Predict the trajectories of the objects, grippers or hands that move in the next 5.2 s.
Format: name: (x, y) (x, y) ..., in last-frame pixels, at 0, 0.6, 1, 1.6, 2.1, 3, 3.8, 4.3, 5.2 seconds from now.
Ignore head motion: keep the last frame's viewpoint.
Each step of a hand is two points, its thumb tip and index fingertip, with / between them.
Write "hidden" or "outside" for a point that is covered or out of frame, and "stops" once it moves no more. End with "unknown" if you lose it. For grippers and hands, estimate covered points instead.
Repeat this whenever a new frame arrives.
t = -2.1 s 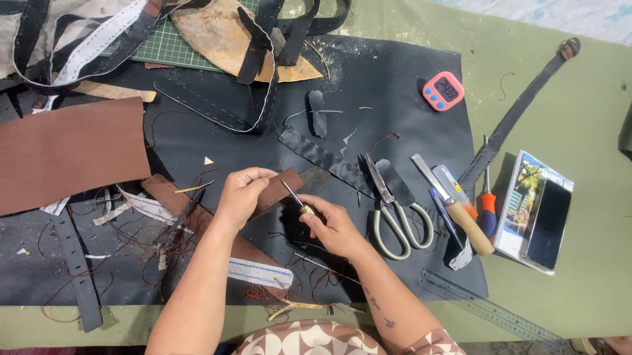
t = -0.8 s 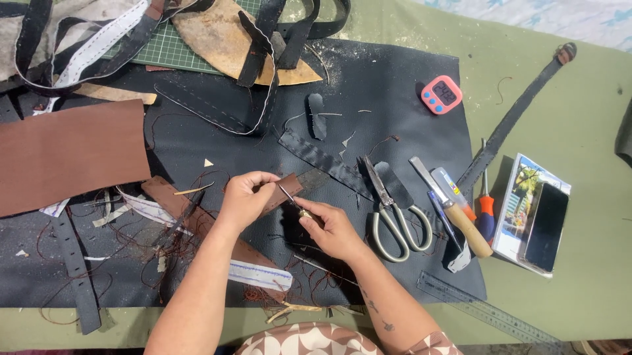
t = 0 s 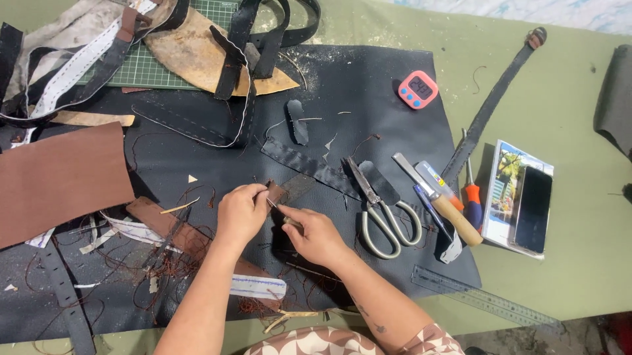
wooden-handled awl: (288, 220) (286, 220) (286, 222) (286, 224) (287, 223) (291, 226) (289, 225) (298, 210) (296, 209)
left hand: (266, 193)/(266, 191) (268, 191)/(267, 193) (271, 191)/(270, 194) (272, 192)/(271, 196) (273, 194)/(273, 198) (274, 193)/(273, 198) (274, 195)/(274, 201) (280, 197)/(263, 177) (259, 195)/(265, 202)
right hand: (286, 225)/(280, 207) (286, 228)/(278, 207) (285, 227)/(280, 206) (287, 231)/(278, 209) (286, 231)/(281, 208) (286, 225)/(277, 206) (285, 230)/(282, 207) (292, 218)/(291, 197) (291, 215)/(289, 202)

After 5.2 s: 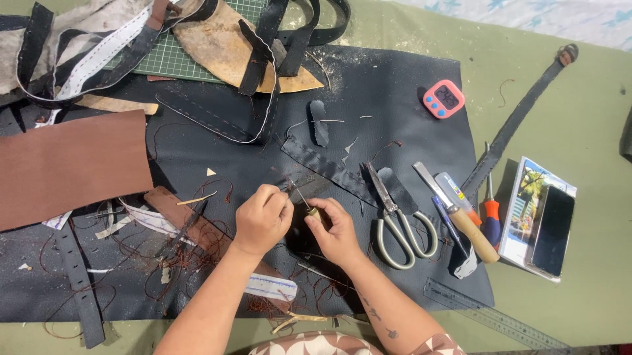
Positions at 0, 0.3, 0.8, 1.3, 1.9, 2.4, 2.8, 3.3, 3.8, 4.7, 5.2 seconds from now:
wooden-handled awl: (313, 211) (313, 212) (310, 214) (308, 220) (312, 221) (317, 227) (317, 228) (313, 230) (313, 230) (309, 233) (310, 222)
brown leather strip: (292, 199) (294, 202) (286, 222) (287, 225) (286, 228) (281, 232) (279, 234) (280, 237) (278, 240) (272, 244) (269, 237)
left hand: (278, 194)/(284, 202) (279, 196)/(283, 202) (290, 194)/(303, 193) (292, 205)/(295, 193) (283, 201)/(283, 197) (292, 203)/(290, 202) (292, 202)/(290, 203) (295, 200)/(290, 206) (295, 199)/(291, 203) (291, 197)/(284, 204) (274, 181)/(277, 181)
right hand: (307, 216)/(306, 203) (306, 217)/(308, 207) (308, 218)/(302, 205) (308, 224)/(300, 209) (312, 226)/(302, 212) (316, 229)/(305, 218) (314, 233)/(304, 221) (311, 231)/(300, 223) (311, 233)/(302, 228) (307, 236)/(299, 234) (310, 224)/(302, 222)

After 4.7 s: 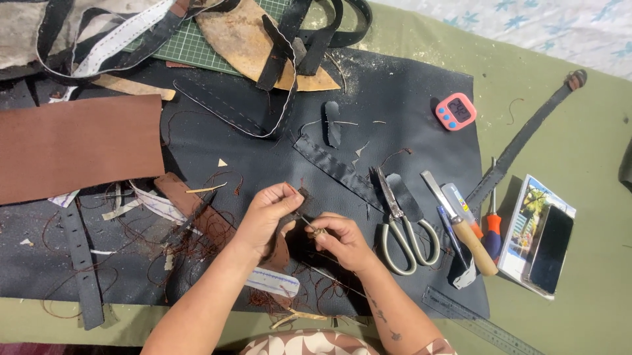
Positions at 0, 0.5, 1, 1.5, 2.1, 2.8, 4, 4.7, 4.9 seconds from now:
wooden-handled awl: (318, 232) (319, 221) (323, 216) (320, 216) (318, 224) (319, 222) (317, 224) (317, 221) (321, 218)
brown leather strip: (281, 240) (278, 233) (295, 238) (286, 229) (280, 232) (277, 233) (276, 231) (283, 233) (288, 230)
left hand: (303, 195)/(297, 201) (287, 178)/(290, 178) (303, 197)/(302, 191) (293, 189)/(298, 197) (289, 188)/(295, 195) (287, 193)/(291, 197) (290, 185)/(297, 192) (296, 189)/(302, 193) (303, 198)/(303, 191)
right hand: (317, 235)/(308, 233) (318, 224)/(311, 221) (321, 218)/(315, 215) (315, 221)/(312, 210) (321, 222)/(309, 218) (313, 228)/(313, 215) (320, 226)/(314, 218) (313, 223)/(309, 207) (317, 219)/(315, 201)

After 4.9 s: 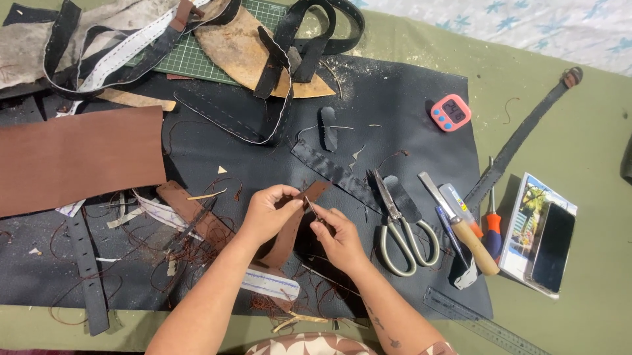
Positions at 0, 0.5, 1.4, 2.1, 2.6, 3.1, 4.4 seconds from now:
wooden-handled awl: (320, 221) (319, 221) (317, 224) (318, 228) (319, 228) (330, 213) (317, 230)
brown leather strip: (287, 234) (285, 235) (291, 238) (277, 242) (277, 241) (301, 228) (304, 213)
left hand: (301, 202)/(302, 195) (298, 198)/(302, 196) (301, 194)/(306, 196) (296, 201)/(296, 202) (299, 198)/(295, 204) (309, 206)/(298, 181) (302, 203)/(302, 203)
right hand: (316, 223)/(314, 205) (320, 228)/(314, 205) (315, 230)/(310, 212) (314, 233)/(308, 217) (315, 231)/(308, 216) (324, 221)/(327, 198) (321, 235)/(312, 211)

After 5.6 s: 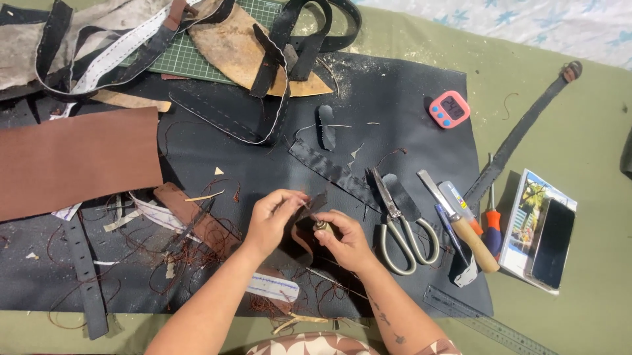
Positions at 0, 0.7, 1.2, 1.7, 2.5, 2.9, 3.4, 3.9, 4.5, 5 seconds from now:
wooden-handled awl: (320, 225) (316, 229) (315, 228) (316, 228) (318, 232) (319, 234) (314, 237) (313, 242) (316, 226) (319, 233)
brown leather strip: (299, 235) (295, 240) (294, 239) (296, 239) (295, 243) (292, 244) (289, 252) (282, 255) (299, 246) (299, 250)
left hand: (298, 199)/(303, 203) (301, 214)/(306, 205) (298, 210)/(300, 207) (296, 207)/(300, 205) (299, 201)/(304, 203) (306, 206)/(306, 210) (311, 207)/(306, 214) (305, 208)/(300, 215) (313, 210)/(301, 193) (302, 203)/(311, 197)
right hand: (317, 231)/(315, 218) (312, 232)/(306, 222) (311, 230)/(305, 224) (314, 230)/(305, 228) (313, 234)/(305, 233) (315, 235)/(305, 233) (311, 237)/(304, 240) (310, 242)/(295, 235) (315, 229)/(311, 211) (310, 235)/(309, 209)

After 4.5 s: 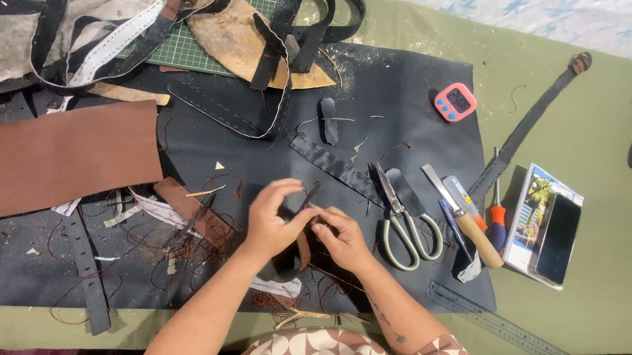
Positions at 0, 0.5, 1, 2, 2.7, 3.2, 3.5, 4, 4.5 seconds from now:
wooden-handled awl: (318, 222) (321, 229) (320, 234) (314, 241) (339, 226) (347, 222) (352, 217) (355, 217) (363, 214)
brown leather strip: (301, 242) (301, 247) (295, 239) (265, 230) (303, 242) (303, 247) stops
left hand: (315, 206)/(303, 188) (305, 199)/(313, 193) (296, 193)/(301, 197) (272, 182)/(276, 181) (307, 204)/(313, 187) (319, 223)/(330, 199) (320, 225)/(334, 202) (320, 225)/(332, 212) (312, 214)/(314, 210)
right hand: (318, 225)/(313, 207) (313, 231)/(311, 204) (314, 233)/(305, 207) (307, 247)/(300, 217) (313, 224)/(325, 201) (325, 216)/(324, 210) (332, 209)/(331, 210) (336, 206)/(336, 208) (347, 202)/(347, 193)

